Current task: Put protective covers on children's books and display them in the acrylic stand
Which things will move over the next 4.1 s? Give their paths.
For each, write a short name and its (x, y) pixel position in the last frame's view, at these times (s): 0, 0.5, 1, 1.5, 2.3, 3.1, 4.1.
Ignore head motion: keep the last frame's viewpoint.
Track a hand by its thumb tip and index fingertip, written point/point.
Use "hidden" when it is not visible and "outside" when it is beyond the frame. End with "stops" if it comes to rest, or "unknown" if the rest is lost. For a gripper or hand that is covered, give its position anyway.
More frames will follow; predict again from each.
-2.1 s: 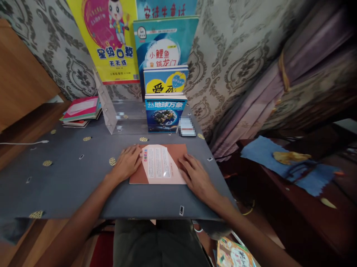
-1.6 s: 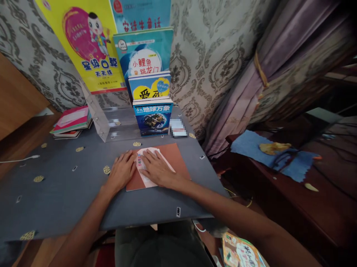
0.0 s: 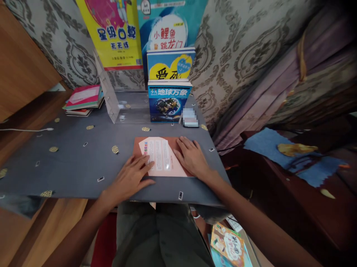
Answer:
orange-brown picture puzzle book: (163, 156) (156, 183) (156, 181) (162, 165) (160, 161) stops
left hand: (153, 180)/(154, 164) (130, 194)/(142, 186) (121, 171)/(128, 157) (148, 164)/(143, 142) (147, 153)/(149, 142) (144, 148)/(143, 135) (174, 190)/(184, 187)
right hand: (176, 150)/(176, 140) (177, 220)/(168, 179) (180, 198)/(166, 179) (179, 174)/(170, 176) (151, 183)/(143, 191) (168, 141)/(164, 133) (168, 142)/(164, 134)

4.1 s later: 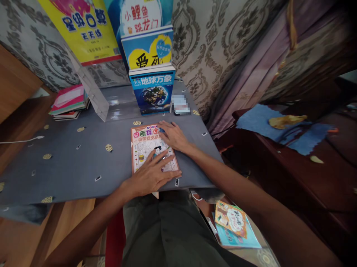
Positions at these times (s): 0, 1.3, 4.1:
orange-brown picture puzzle book: (154, 151) (153, 152) (150, 144)
left hand: (169, 178)/(180, 174) (138, 152)/(134, 141) (122, 133)/(129, 128)
right hand: (160, 133)/(156, 126) (157, 151)/(156, 140) (164, 128)/(159, 130)

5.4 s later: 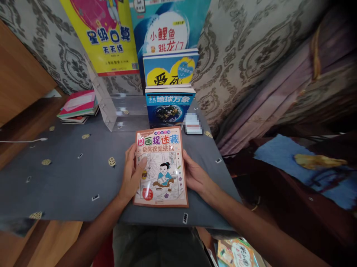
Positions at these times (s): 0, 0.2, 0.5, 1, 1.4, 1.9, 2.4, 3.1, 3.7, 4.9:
orange-brown picture puzzle book: (161, 166) (161, 167) (161, 171) (162, 172) (163, 171) (141, 179) (130, 176) (133, 174) (133, 174) (128, 171)
left hand: (144, 157)/(139, 142) (148, 159)/(141, 144) (156, 166)/(150, 148) (161, 172)/(157, 151) (164, 174)/(159, 152) (151, 173)/(148, 155) (143, 190)/(147, 166) (156, 169)/(155, 169) (137, 204)/(138, 180) (121, 202)/(132, 193)
right hand: (181, 150)/(166, 152) (180, 151)/(165, 152) (178, 153)/(163, 152) (177, 154)/(164, 152) (179, 155)/(167, 153) (163, 172)/(155, 169) (169, 149)/(166, 151) (167, 145)/(158, 141) (161, 177)/(156, 168) (148, 169)/(139, 168)

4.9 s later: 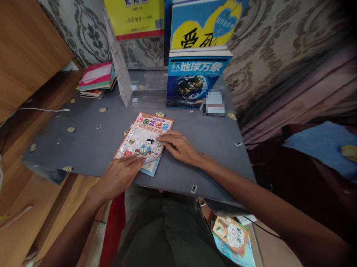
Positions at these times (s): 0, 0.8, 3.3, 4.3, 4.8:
orange-brown picture puzzle book: (144, 142) (145, 141) (156, 155) (128, 76) outside
left hand: (136, 167)/(146, 162) (138, 169)/(144, 167) (130, 156)/(144, 144) unknown
right hand: (163, 143)/(154, 141) (161, 146)/(153, 143) (182, 142)/(169, 140) unknown

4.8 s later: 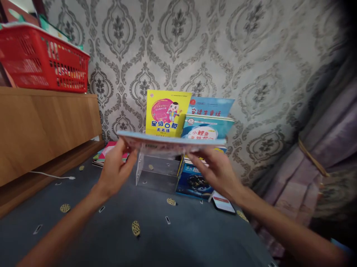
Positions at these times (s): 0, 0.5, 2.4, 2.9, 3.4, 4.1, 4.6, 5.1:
orange-brown picture puzzle book: (167, 144) (164, 127) (162, 126) (160, 132) (162, 134) stops
right hand: (188, 156)/(183, 155) (183, 135)/(177, 131) (183, 143)/(175, 138) (181, 147)/(173, 141) (167, 150)/(161, 139) (167, 143)/(164, 132) (167, 145)/(164, 135) (167, 147)/(165, 138)

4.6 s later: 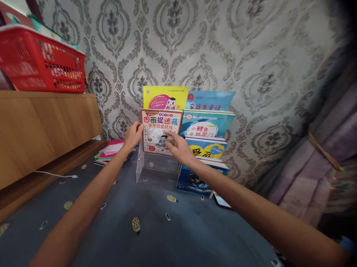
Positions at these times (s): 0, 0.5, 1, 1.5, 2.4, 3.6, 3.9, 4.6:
pink book with white text panel: (113, 148) (113, 148) (113, 148) (113, 148) (113, 148) (115, 153) (112, 159) (114, 184)
left hand: (142, 125)/(142, 129) (142, 124)/(142, 131) (142, 124)/(143, 131) (141, 126)/(143, 132) (131, 129)/(137, 131) (120, 162)/(120, 161) (118, 168)/(118, 166) (133, 187)/(128, 192)
right hand: (165, 142)/(162, 132) (165, 144)/(163, 135) (162, 163)/(157, 155) (149, 202)/(143, 194) (146, 208)/(144, 204) (147, 211)/(141, 211) stops

